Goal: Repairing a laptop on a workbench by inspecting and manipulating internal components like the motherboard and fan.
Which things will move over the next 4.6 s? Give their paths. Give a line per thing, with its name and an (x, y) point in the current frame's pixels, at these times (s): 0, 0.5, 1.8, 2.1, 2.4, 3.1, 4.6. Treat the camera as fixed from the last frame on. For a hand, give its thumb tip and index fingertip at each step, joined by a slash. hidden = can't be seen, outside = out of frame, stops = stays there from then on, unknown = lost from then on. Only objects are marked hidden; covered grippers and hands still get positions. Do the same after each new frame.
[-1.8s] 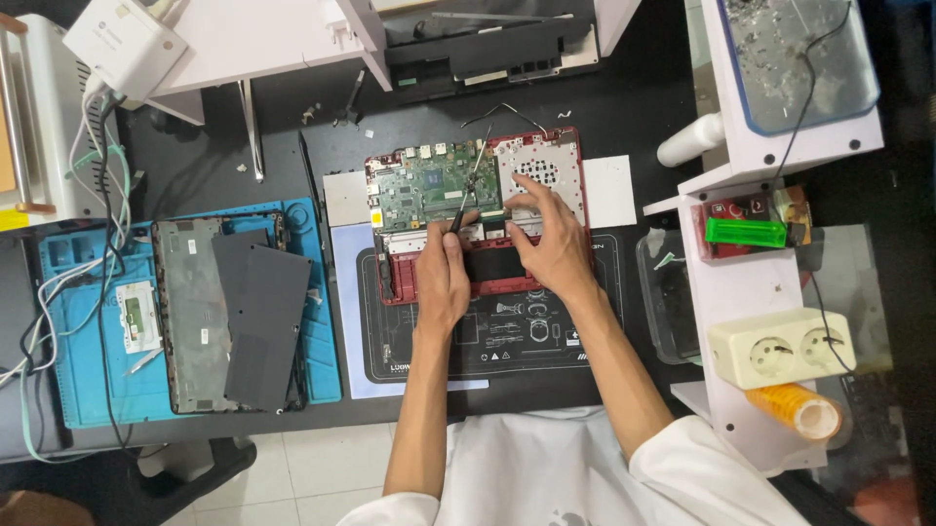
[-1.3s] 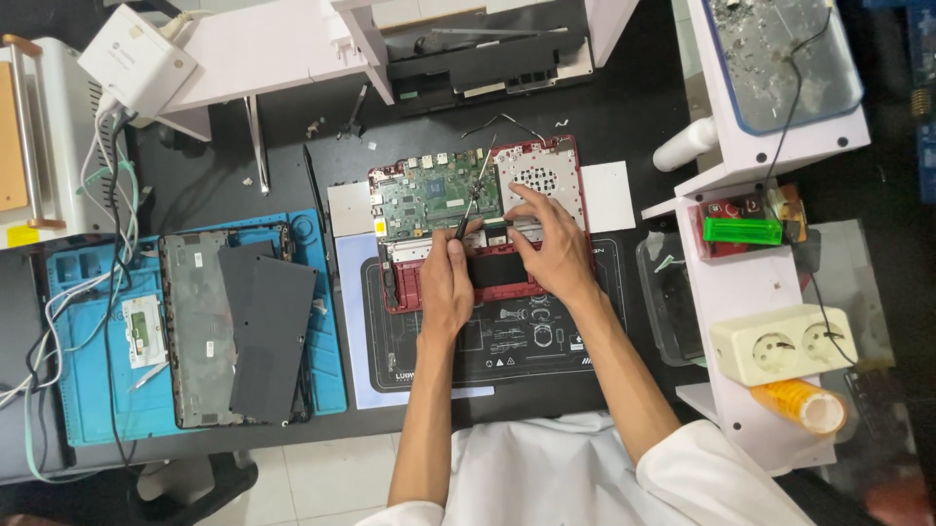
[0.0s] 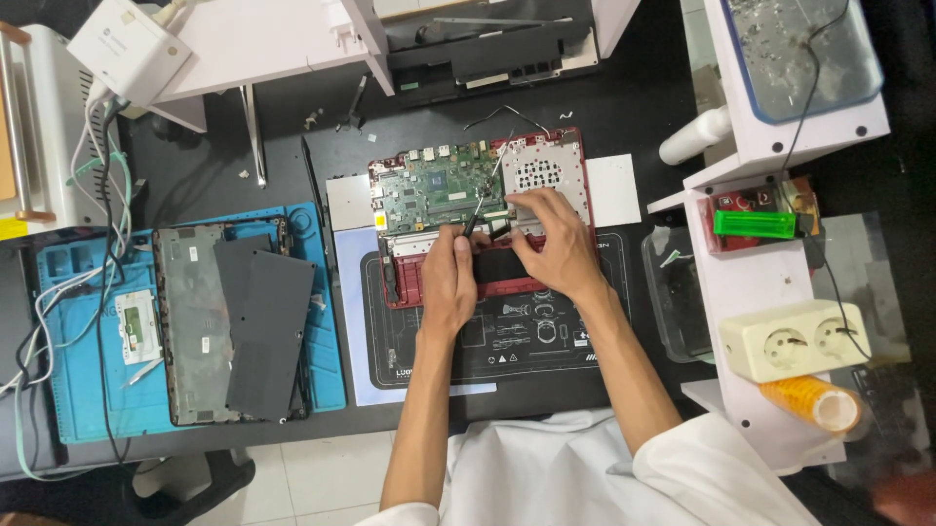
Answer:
black-handled screwdriver: (475, 215) (481, 220) (480, 217) (479, 215) (480, 216) (472, 216) (461, 229)
left hand: (462, 235)/(471, 238) (466, 237)/(478, 239) (463, 235)/(474, 221) (465, 235)/(476, 227) (466, 234)/(477, 228) (457, 236)/(472, 234) (433, 246)/(434, 236)
right hand: (519, 234)/(511, 207) (514, 222)/(514, 209) (505, 236)/(501, 221) (507, 234)/(505, 222) (510, 235)/(509, 224) (513, 233)/(511, 218) (526, 213)/(529, 187)

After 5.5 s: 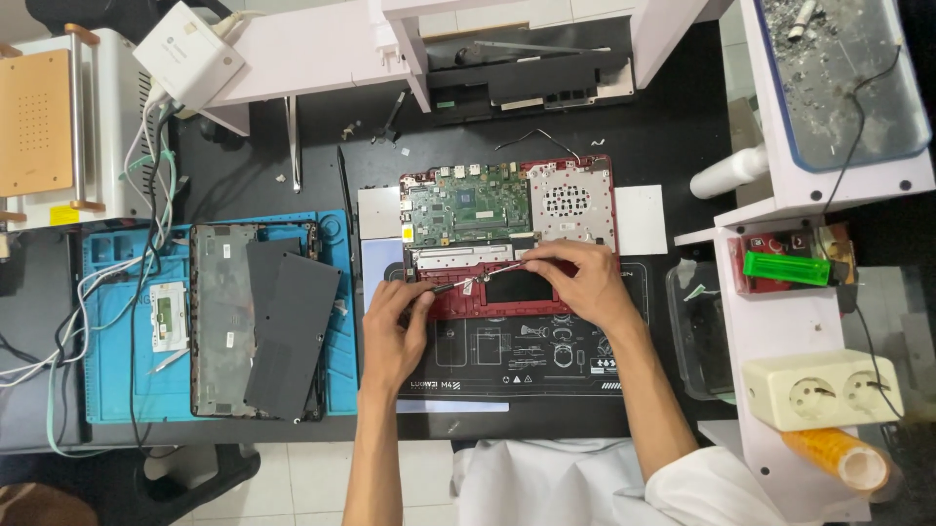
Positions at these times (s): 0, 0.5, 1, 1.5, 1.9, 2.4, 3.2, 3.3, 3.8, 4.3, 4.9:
black-handled screwdriver: (462, 282) (332, 237) (355, 232) (359, 232) hidden hidden hidden hidden hidden hidden (343, 260)
left hand: (428, 295)/(430, 286) (303, 246)/(308, 233) (314, 243)/(337, 226) (328, 237)/(340, 233) (360, 239)/(363, 233) (367, 242)/(376, 222) (375, 238)/(372, 227) (372, 240)/(372, 223) (375, 242)/(370, 230) (371, 237)/(367, 225) (318, 264)/(300, 275)
right hand: (530, 264)/(527, 253) (458, 241)/(456, 218) (419, 244)/(406, 217) (414, 245)/(406, 213) (414, 244)/(404, 212) (416, 246)/(405, 213) (417, 249)/(405, 217) (415, 248)/(409, 214) (415, 248)/(403, 216) (416, 247)/(404, 215) (430, 258)/(420, 235)

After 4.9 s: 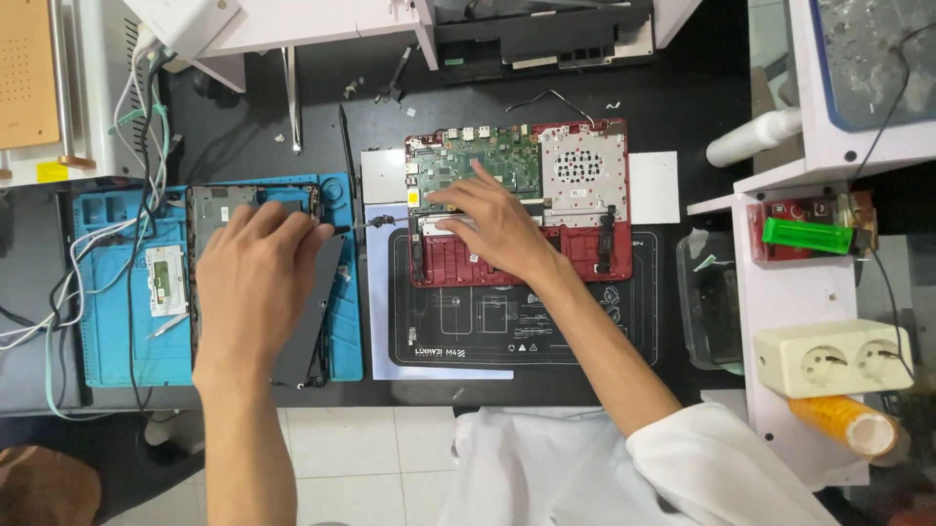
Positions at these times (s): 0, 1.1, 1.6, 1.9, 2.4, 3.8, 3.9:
black-handled screwdriver: (351, 226) (358, 231) (356, 229) (359, 228) (359, 233) (338, 257) (339, 256)
left hand: (325, 230)/(306, 242) (333, 235)/(320, 247) (331, 231)/(318, 243) (332, 228)/(320, 240) (331, 234)/(319, 245) (308, 266)/(295, 283) (308, 267)/(296, 284)
right hand: (439, 229)/(429, 204) (463, 230)/(457, 205) (466, 232)/(460, 214) (468, 235)/(460, 214) (467, 233)/(460, 211) (429, 210)/(415, 205) (429, 209)/(417, 203)

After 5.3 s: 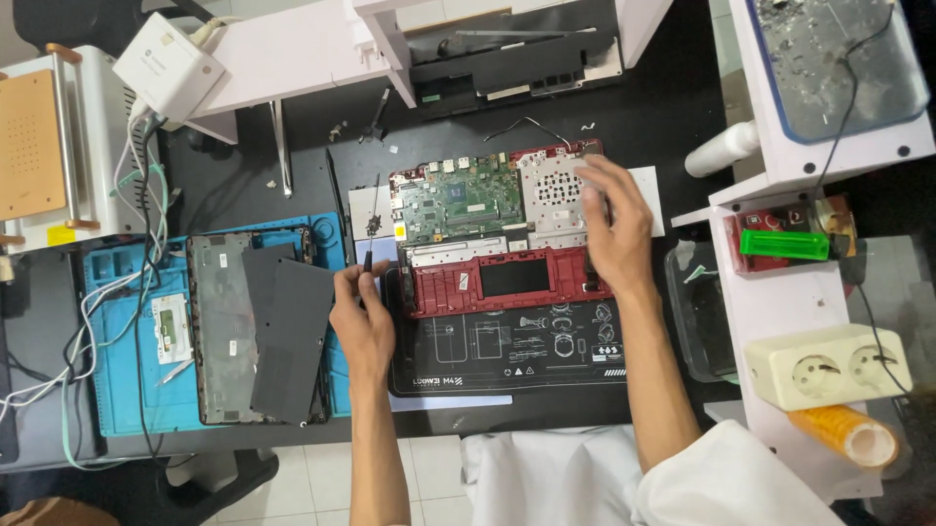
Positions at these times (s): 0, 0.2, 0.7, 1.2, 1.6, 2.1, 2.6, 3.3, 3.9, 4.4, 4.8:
black-handled screwdriver: (369, 248) (375, 227) (358, 235) (359, 243) (360, 243) (357, 244) (487, 346) (503, 336) (387, 259) (393, 256) (485, 303)
left hand: (367, 275)/(369, 272) (376, 253)/(381, 251) (368, 260)/(380, 258) (367, 262)/(379, 259) (369, 264)/(379, 260) (367, 265)/(377, 259) (461, 355)/(461, 343) (486, 350)/(488, 332) (389, 283)/(394, 272) (390, 281)/(398, 276) (448, 313)/(446, 305)
right hand: (576, 196)/(568, 182) (671, 197)/(633, 162) (682, 218)/(631, 172) (659, 222)/(627, 182) (646, 234)/(623, 196) (583, 298)/(589, 289) (608, 310)/(602, 289) (617, 289)/(620, 270) (636, 252)/(625, 204) (630, 252)/(613, 200) (644, 254)/(617, 202)

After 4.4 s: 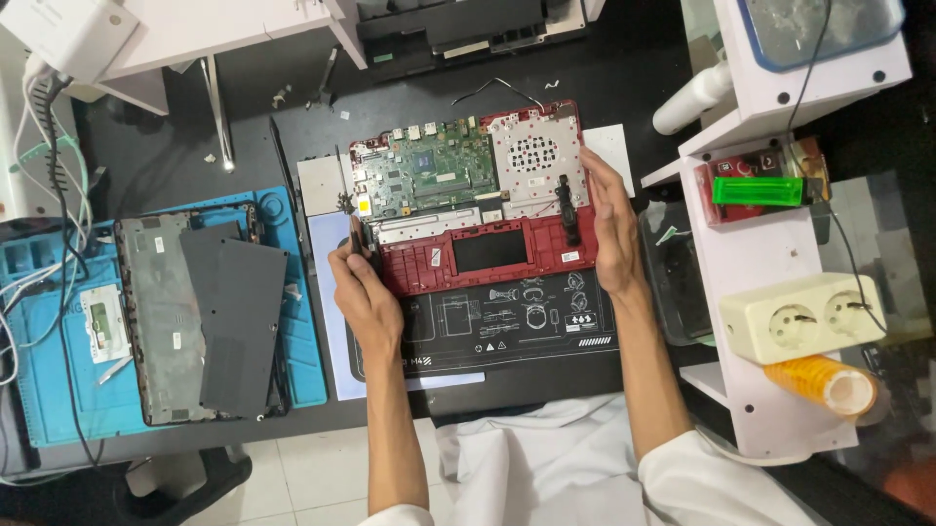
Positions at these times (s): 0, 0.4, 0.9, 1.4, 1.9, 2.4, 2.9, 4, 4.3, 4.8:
black-handled screwdriver: (352, 225) (455, 269) (475, 296) (341, 242) (327, 237) (331, 237) (330, 230) (357, 211) (394, 193) (423, 173)
left hand: (351, 252)/(360, 247) (416, 281)/(413, 272) (458, 303)/(459, 287) (346, 273)/(347, 250) (335, 265)/(354, 260) (336, 263)/(359, 265) (336, 261)/(355, 258) (338, 232)/(344, 217) (363, 207)/(363, 199) (386, 175)/(388, 173)
right hand: (605, 201)/(585, 150) (619, 202)/(589, 152) (630, 203)/(591, 154) (641, 202)/(595, 151) (642, 204)/(606, 152) (636, 196)/(606, 160) (631, 191)/(599, 154) (580, 185)/(590, 142) (500, 178)/(502, 127) (481, 180)/(480, 157)

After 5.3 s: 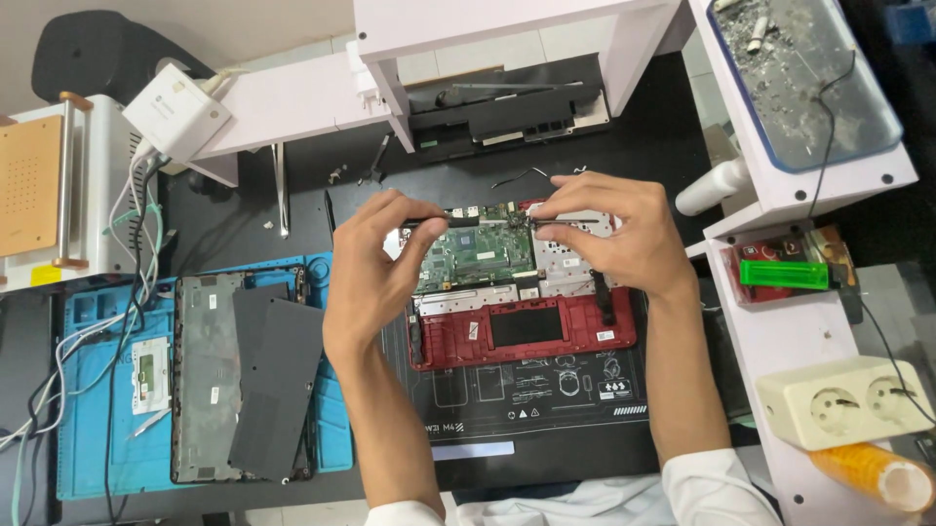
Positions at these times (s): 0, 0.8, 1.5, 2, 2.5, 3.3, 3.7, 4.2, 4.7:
black-handled screwdriver: (456, 219) (473, 204) (469, 215) (475, 217) (457, 218) (456, 216) (417, 216) (422, 218) (399, 229)
left hand: (446, 224)/(437, 214) (457, 205)/(446, 201) (459, 221)/(443, 216) (466, 225)/(448, 215) (454, 226)/(437, 219) (450, 224)/(431, 220) (397, 229)/(382, 216) (396, 224)/(384, 213) (377, 241)/(363, 231)
right hand: (538, 233)/(539, 210) (535, 203)/(536, 186) (531, 208)/(533, 191) (537, 210)/(535, 197) (522, 210)/(520, 204) (514, 201)/(519, 193) (543, 174)/(557, 176) (541, 181)/(550, 183) (502, 201)/(513, 182)

